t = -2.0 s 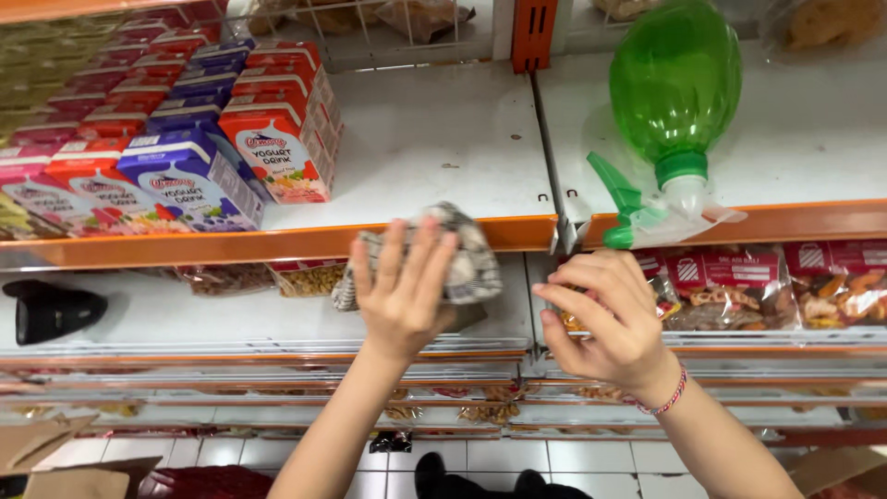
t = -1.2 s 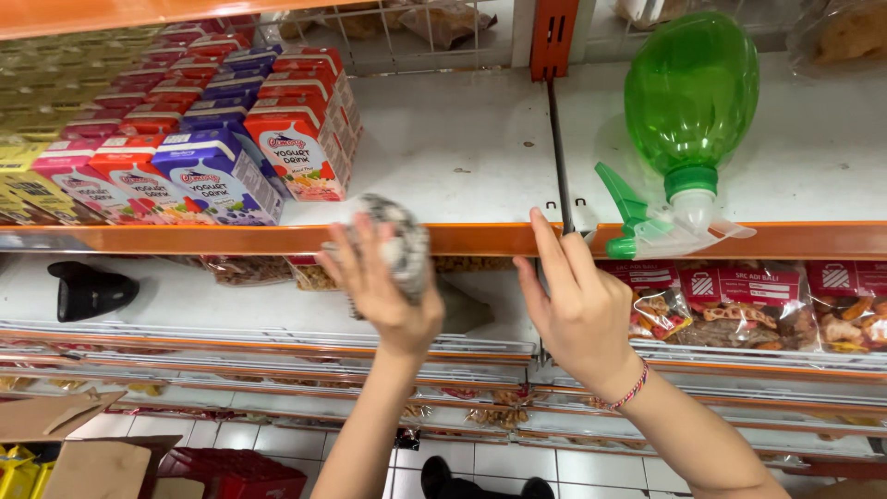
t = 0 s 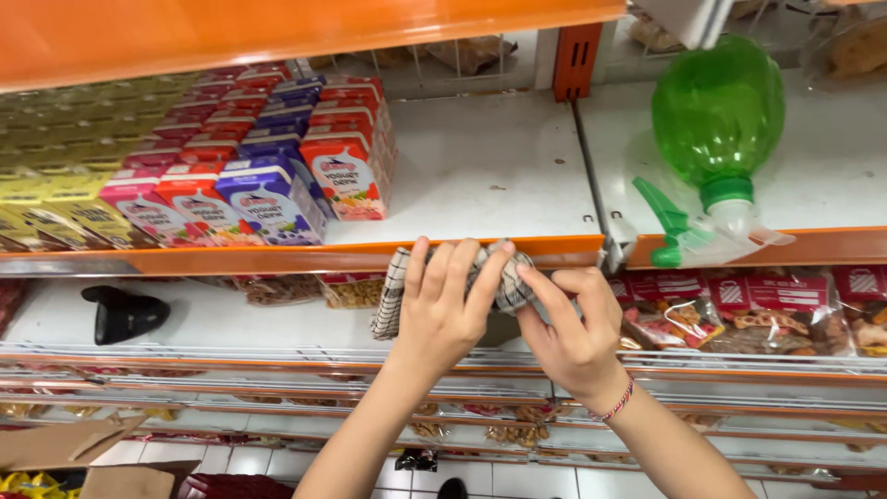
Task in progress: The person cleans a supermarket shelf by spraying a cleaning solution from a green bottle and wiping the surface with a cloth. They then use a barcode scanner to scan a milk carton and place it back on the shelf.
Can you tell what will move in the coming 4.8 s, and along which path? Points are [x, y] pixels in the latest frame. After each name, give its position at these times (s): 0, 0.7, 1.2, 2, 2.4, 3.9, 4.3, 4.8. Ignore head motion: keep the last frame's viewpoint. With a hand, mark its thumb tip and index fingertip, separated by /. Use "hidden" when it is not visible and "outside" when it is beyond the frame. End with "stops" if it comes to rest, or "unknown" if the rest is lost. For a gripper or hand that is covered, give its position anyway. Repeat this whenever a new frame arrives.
checkered cleaning cloth: [450, 281] [243, 278] [184, 265] [177, 278] [114, 266] outside outside outside
left hand: [483, 280]/[499, 247] [266, 269]/[260, 251] [212, 273]/[172, 252] [219, 287]/[197, 258] [137, 269]/[71, 244] outside outside outside
right hand: [527, 293]/[526, 266] [344, 310]/[307, 284] [324, 306]/[280, 271] [193, 321]/[154, 280] [166, 333]/[120, 286] [2, 299]/outside [10, 296]/outside outside

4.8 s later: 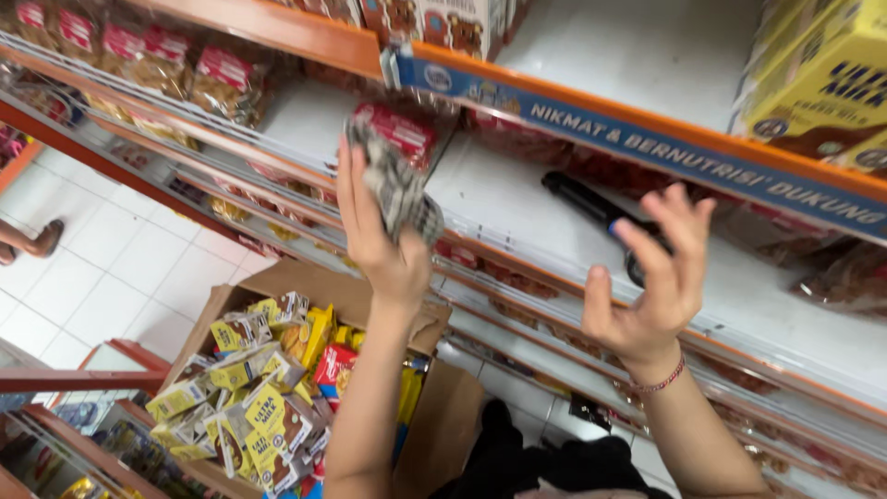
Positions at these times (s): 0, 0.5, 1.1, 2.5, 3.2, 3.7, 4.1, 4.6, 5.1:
checkered cleaning cloth: [395, 187] [531, 269] [420, 229] [542, 309] [584, 325] [815, 407] outside outside outside
left hand: [395, 216]/[363, 154] [532, 272]/[496, 242] [444, 232]/[397, 221] [546, 305]/[558, 291] [586, 326]/[605, 313] [840, 419]/[886, 419] outside outside outside
right hand: [605, 264]/[619, 228] [584, 326]/[589, 303] [588, 334]/[582, 311] [606, 329]/[596, 315] [681, 352]/[688, 343] outside outside outside outside

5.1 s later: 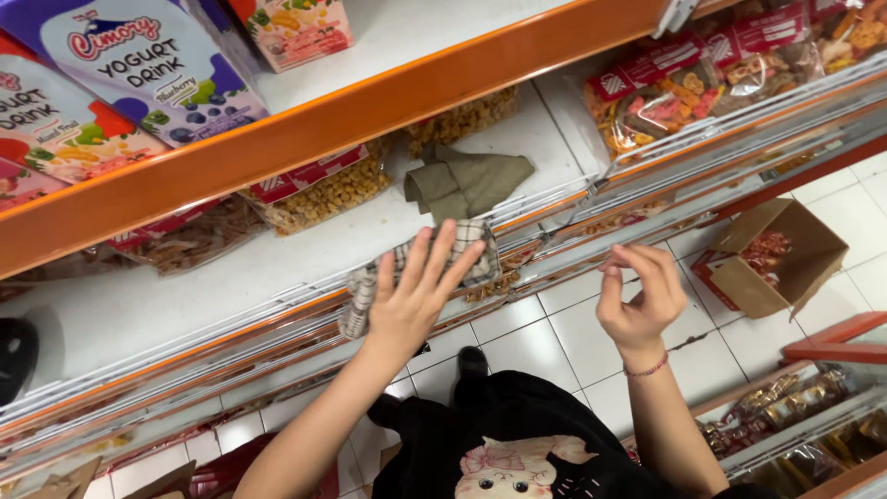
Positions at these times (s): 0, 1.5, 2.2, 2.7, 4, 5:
checkered cleaning cloth: [420, 272] [55, 412] outside outside outside outside
left hand: [438, 263]/[477, 228] [120, 387]/[22, 399] outside outside outside outside
right hand: [619, 261]/[619, 246] [320, 392]/[300, 392] [146, 452]/[113, 456] [26, 498]/outside outside outside

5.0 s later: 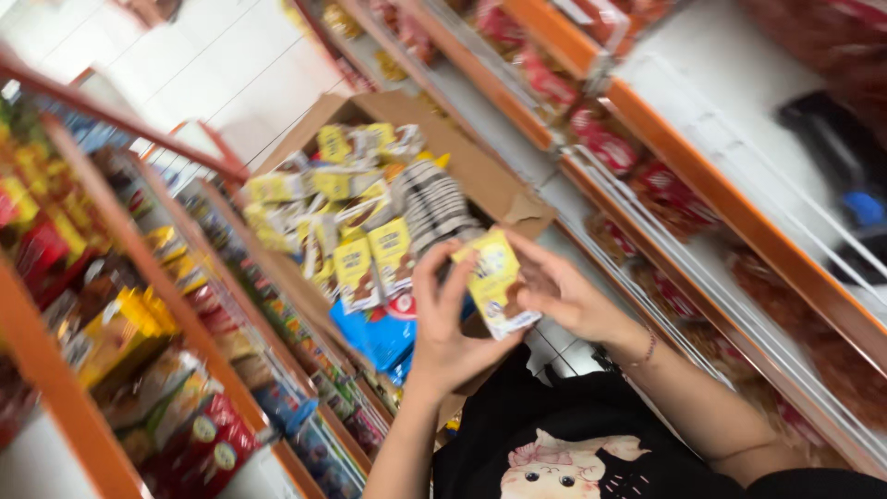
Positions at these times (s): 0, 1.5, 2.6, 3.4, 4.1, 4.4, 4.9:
black barcode scanner: [848, 180] [788, 174] [613, 215] [695, 434] outside outside [719, 461]
small yellow Ultra Milk carton: [496, 284] [791, 386] [710, 306] [846, 370] [836, 400] [842, 402] outside
left hand: [521, 327]/[473, 250] [809, 138]/[771, 162] [539, 200]/[621, 187] outside/[706, 429] outside outside outside/[770, 444]
right hand: [517, 300]/[507, 229] [786, 402]/[782, 357] [748, 322]/[665, 250] outside/[819, 327] outside/[809, 362] outside/[816, 359] outside/[879, 353]

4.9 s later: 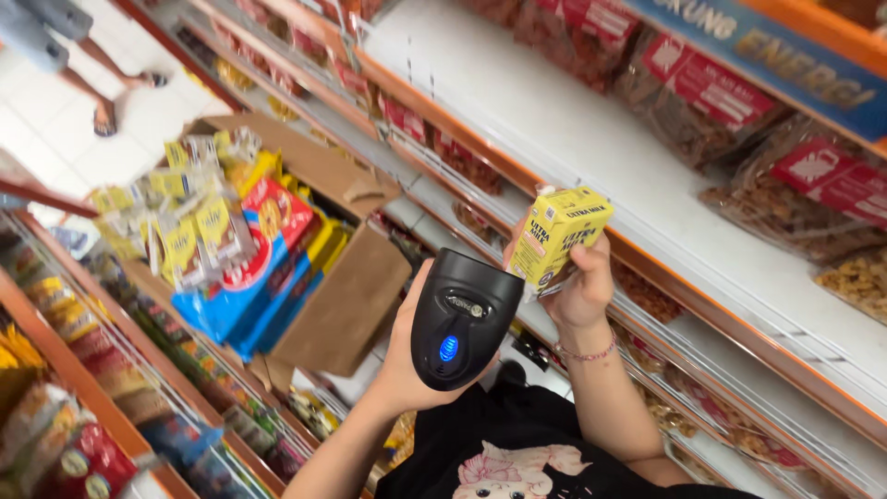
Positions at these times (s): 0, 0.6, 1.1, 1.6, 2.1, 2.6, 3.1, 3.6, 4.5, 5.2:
black barcode scanner: [462, 319] [403, 120] outside outside outside outside [332, 176] [297, 352] [391, 351] [388, 337]
small yellow Ultra Milk carton: [560, 238] [537, 70] outside outside outside outside hidden hidden hidden hidden
left hand: [491, 354]/[473, 283] [425, 144]/[460, 64] outside [459, 1]/outside [477, 26]/outside [460, 51]/outside [346, 220]/[347, 161] [332, 366]/[320, 356] [406, 354]/[406, 358] [402, 337]/[402, 338]
right hand: [578, 244]/[543, 200] [506, 87]/[571, 19] outside outside outside [671, 28]/outside [449, 182]/[467, 158] [384, 279]/[374, 265] [422, 309]/[418, 304] [428, 298]/[426, 292]

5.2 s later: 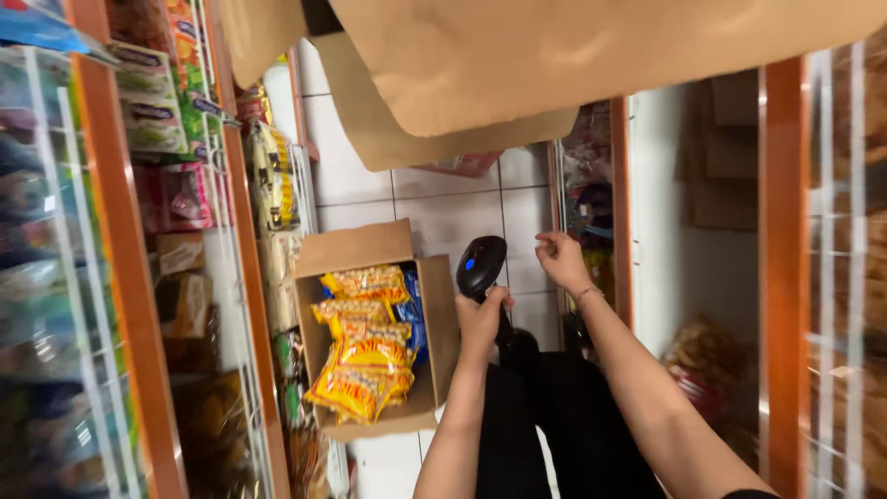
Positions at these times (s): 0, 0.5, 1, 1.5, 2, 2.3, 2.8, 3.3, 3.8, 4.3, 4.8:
checkered cleaning cloth: hidden [505, 126] [505, 126] [483, 166] [531, 184] [663, 290] hidden hidden hidden hidden hidden
black barcode scanner: [482, 270] [450, 253] [434, 265] [429, 281] [448, 301] [464, 323] outside outside outside [784, 223] [857, 204]
left hand: [503, 287]/[502, 290] [473, 264]/[467, 269] [457, 285]/[458, 286] [454, 300]/[455, 301] [473, 324]/[470, 324] [496, 354]/[473, 320] outside/[545, 447] outside/[495, 455] outside/[533, 493] [802, 372]/[825, 119] [833, 335]/outside
right hand: [537, 246]/[537, 235] [517, 202]/[523, 180] [490, 197]/[508, 168] [483, 211]/[485, 188] [521, 258]/[521, 231] [604, 308]/[614, 260] outside/[701, 404] outside/[655, 405] outside/[790, 207] outside outside

